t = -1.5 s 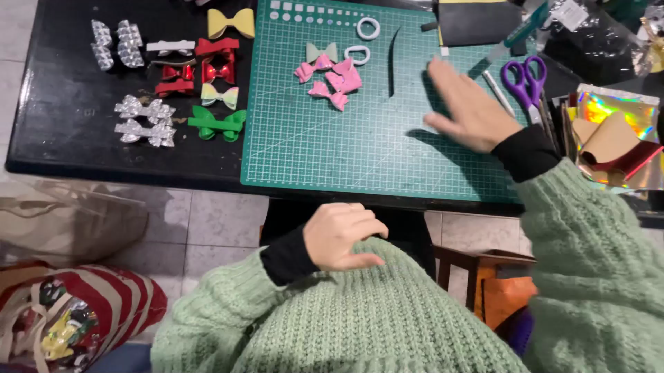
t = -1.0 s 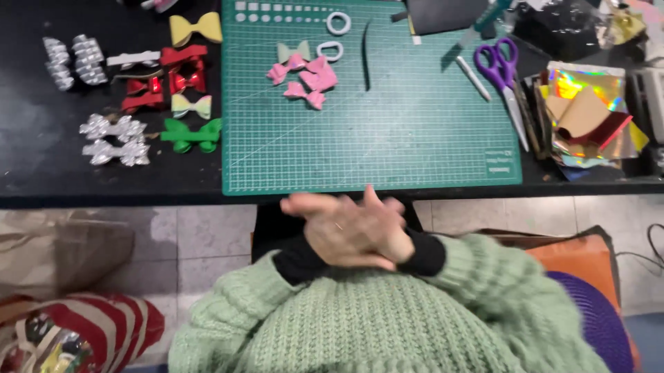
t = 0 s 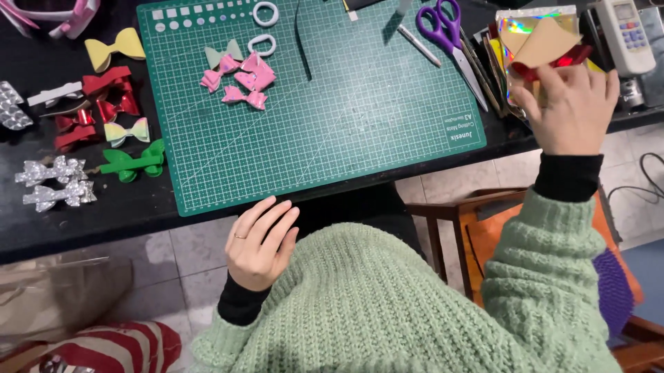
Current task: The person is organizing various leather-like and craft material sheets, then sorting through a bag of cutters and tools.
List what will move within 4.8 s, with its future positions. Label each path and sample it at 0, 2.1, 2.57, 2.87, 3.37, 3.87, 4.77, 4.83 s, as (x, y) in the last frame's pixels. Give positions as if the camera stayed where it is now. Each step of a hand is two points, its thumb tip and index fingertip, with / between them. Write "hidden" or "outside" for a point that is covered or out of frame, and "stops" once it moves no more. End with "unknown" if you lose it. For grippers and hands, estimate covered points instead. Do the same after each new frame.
stack of assorted craft sheets: (539, 60) hidden (498, 105) (282, 201) (271, 224) (268, 222) (273, 210) (269, 213)
curled red foil sheet with tan backing: (545, 48) hidden (514, 123) (296, 208) (285, 232) (277, 204) (285, 201) (288, 197)
gold holographic sheet: (534, 29) hidden hidden (269, 187) (255, 212) (238, 226) (254, 210) (253, 213)
left hand: (294, 222)/(294, 206) (320, 228)/(319, 217) (367, 243)/(350, 166) (317, 266)/(293, 199) (277, 243)/(277, 219) (274, 241)/(275, 233) (270, 235)/(272, 217) (270, 236)/(272, 218)

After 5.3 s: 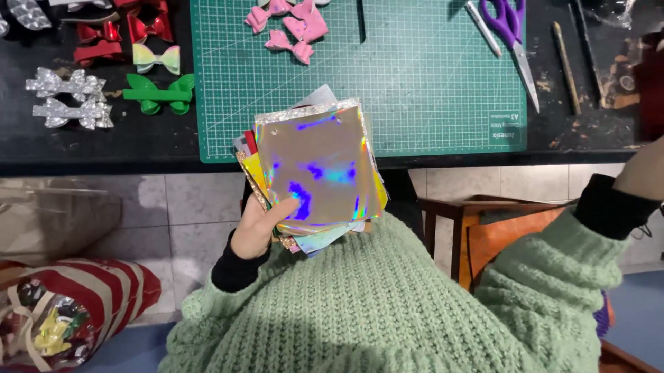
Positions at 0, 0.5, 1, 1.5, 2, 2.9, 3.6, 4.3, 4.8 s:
curled red foil sheet with tan backing: (520, 103) (635, 68) (586, 65) (551, 63) stops
gold holographic sheet: (313, 169) (325, 172) (328, 172) (309, 174) (298, 187) (410, 56) stops
bright rainbow tie-dye sheet: hidden hidden hidden hidden hidden (331, 178) (328, 194) (354, 251) (427, 97)
silver glitter sheet: hidden hidden hidden hidden (274, 132) (278, 139) (269, 151) (293, 194) (301, 191)
left hand: (292, 203)/(293, 173) (295, 205)/(296, 178) (297, 205)/(300, 180) (302, 198)/(309, 180) (306, 202)/(310, 184) (303, 202)/(312, 185) (304, 201)/(313, 184) (295, 189)/(308, 183) (296, 192)/(309, 193)

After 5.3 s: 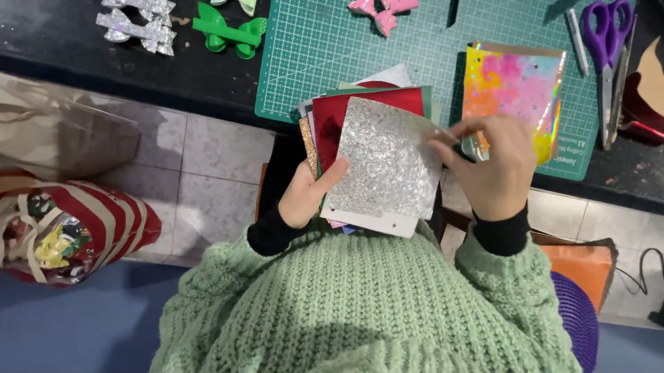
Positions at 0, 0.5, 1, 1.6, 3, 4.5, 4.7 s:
silver glitter sheet: (388, 161) (469, 99) (552, 110) (552, 110) (552, 110) hidden hidden
pastel multicolor sheet with white backing: (371, 222) (378, 156) (390, 144) (437, 154) (514, 106) hidden hidden
red metallic square sheet: (330, 119) (335, 123) (334, 116) (379, 150) (375, 153) (488, 60) (488, 60)
dark green sheet: hidden hidden hidden (438, 107) hidden (380, 150) (381, 153)
small pale blue bow: hidden hidden hidden (408, 213) (394, 214) stops
left hand: (343, 166)/(354, 165) (355, 188)/(361, 161) (358, 189)/(361, 159) (356, 208)/(360, 161) (348, 178)/(357, 165) (350, 184)/(358, 163) (350, 185)/(358, 162)
right hand: (432, 144)/(460, 129) (553, 95)/(559, 96) (460, 189)/(470, 124) (539, 152)/(528, 143) (412, 146)/(435, 95) (420, 140)/(442, 95) (423, 142)/(446, 116)

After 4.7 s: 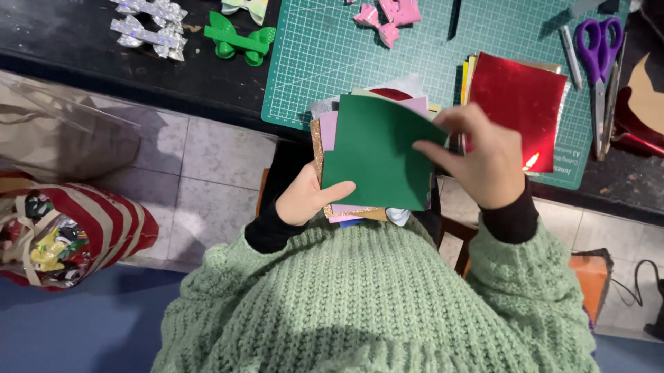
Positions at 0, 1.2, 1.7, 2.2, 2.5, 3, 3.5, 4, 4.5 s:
stack of assorted craft sheets: (376, 152) (371, 148) (376, 144) (375, 138) (374, 138) (371, 141) (373, 143) (375, 147) (371, 149)
dark green sheet: (382, 153) (533, 90) stops
lilac sheet: (328, 130) (377, 149) (385, 138) (378, 125) (370, 123) (365, 136) (364, 142) (401, 243) (524, 60)
gold glitter sheet: (316, 145) (319, 150) (322, 141) (318, 137) (315, 131) (311, 138) (397, 101) (374, 153) (367, 156)
sage green and tan sheets: hidden (365, 91) (369, 87) (365, 90) (368, 84) (367, 83) (368, 84) (376, 92) (383, 95)
red metallic circle: hidden (384, 86) (390, 79) (388, 76) (388, 72) (388, 76) (389, 78) (393, 82) (390, 84)
left hand: (350, 186)/(358, 163) (351, 179)/(356, 159) (353, 176)/(360, 157) (355, 174)/(363, 161) (354, 172)/(362, 155) (348, 172)/(358, 152) (316, 138)/(348, 144) (317, 136)/(350, 136) (316, 141)/(344, 139)
right hand: (422, 143)/(444, 117) (432, 203)/(413, 190) outside (424, 30)/outside (412, 127)/(422, 76) (399, 123)/(426, 92) (412, 131)/(421, 122) (468, 229)/(464, 206) (541, 97)/(604, 59)

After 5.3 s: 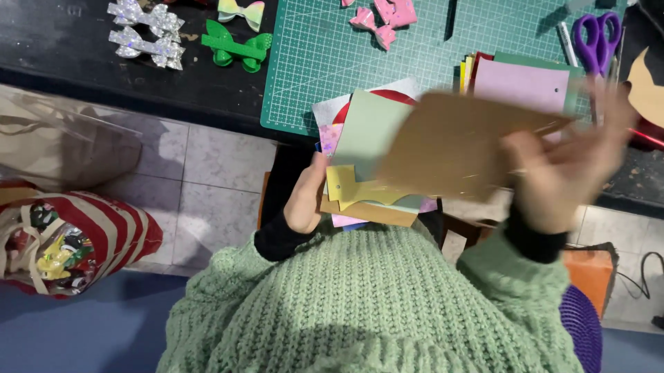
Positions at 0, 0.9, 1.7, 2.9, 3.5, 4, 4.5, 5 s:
gold glitter sheet: (467, 145) (529, 98) (529, 98) (529, 98) (529, 98) (529, 98) (529, 98) hidden
yellow scrap with scalloped edge: (363, 190) (369, 191) (514, 108) (514, 108) (514, 108) hidden hidden hidden
sage green and tan sheets: (371, 140) (394, 146) (389, 155) (474, 19) stops
pink holographic star sheet: (329, 140) (330, 143) (329, 141) (378, 167) (382, 185) (520, 108) (529, 108) (529, 108)
red metallic circle: (392, 96) (401, 97) (400, 96) (380, 103) (382, 128) (384, 143) (387, 149) (526, 101)
silver-grey sheet: (328, 110) (332, 109) (331, 108) (330, 107) (329, 110) (332, 106) (331, 111) (376, 145)
left hand: (328, 162)/(353, 156) (341, 168)/(355, 155) (346, 169)/(357, 150) (349, 176)/(357, 156) (323, 154)/(349, 144) (341, 166)/(356, 163) (343, 166)/(359, 160) (349, 177)/(358, 159)
right hand: (506, 136)/(574, 92) (415, 195)/(424, 179) (435, 152)/(463, 107) (547, 42)/(557, 6) (425, 178)/(424, 159) (574, 90)/(625, 41) (405, 148)/(426, 105) (548, 100)/(583, 82)

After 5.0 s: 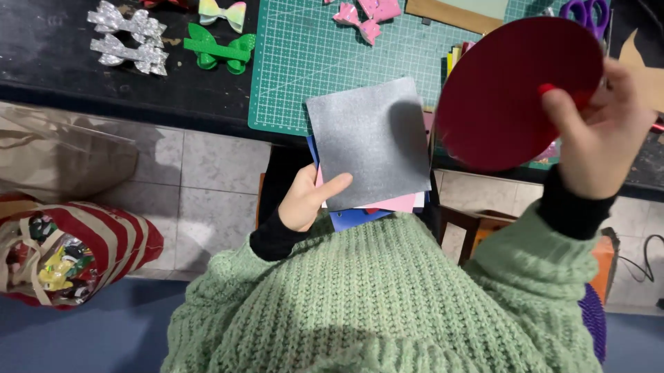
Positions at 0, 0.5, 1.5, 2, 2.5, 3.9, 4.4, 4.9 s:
stack of assorted craft sheets: (369, 151) (370, 145) (373, 151) (372, 150) (372, 152) (374, 172) (373, 155) (373, 158)
red metallic circle: (517, 93) (465, 77) stops
silver-grey sheet: (368, 143) (375, 138) (515, 100) (515, 100) (515, 100) hidden hidden hidden
plain pink sheet: (394, 204) (393, 198) (378, 146) (377, 144) (377, 148) (519, 89) stops
plain white sheet: hidden hidden (408, 100) (408, 99) (408, 103) (401, 144) (519, 102) (519, 102)
right hand: (541, 92)/(576, 72) (421, 121)/(449, 68) (521, 111)/(588, 53) (414, 151)/(435, 110) (411, 154)/(427, 120) (469, 122)/(480, 107) (548, 95)/(599, 55) (405, 154)/(422, 109)

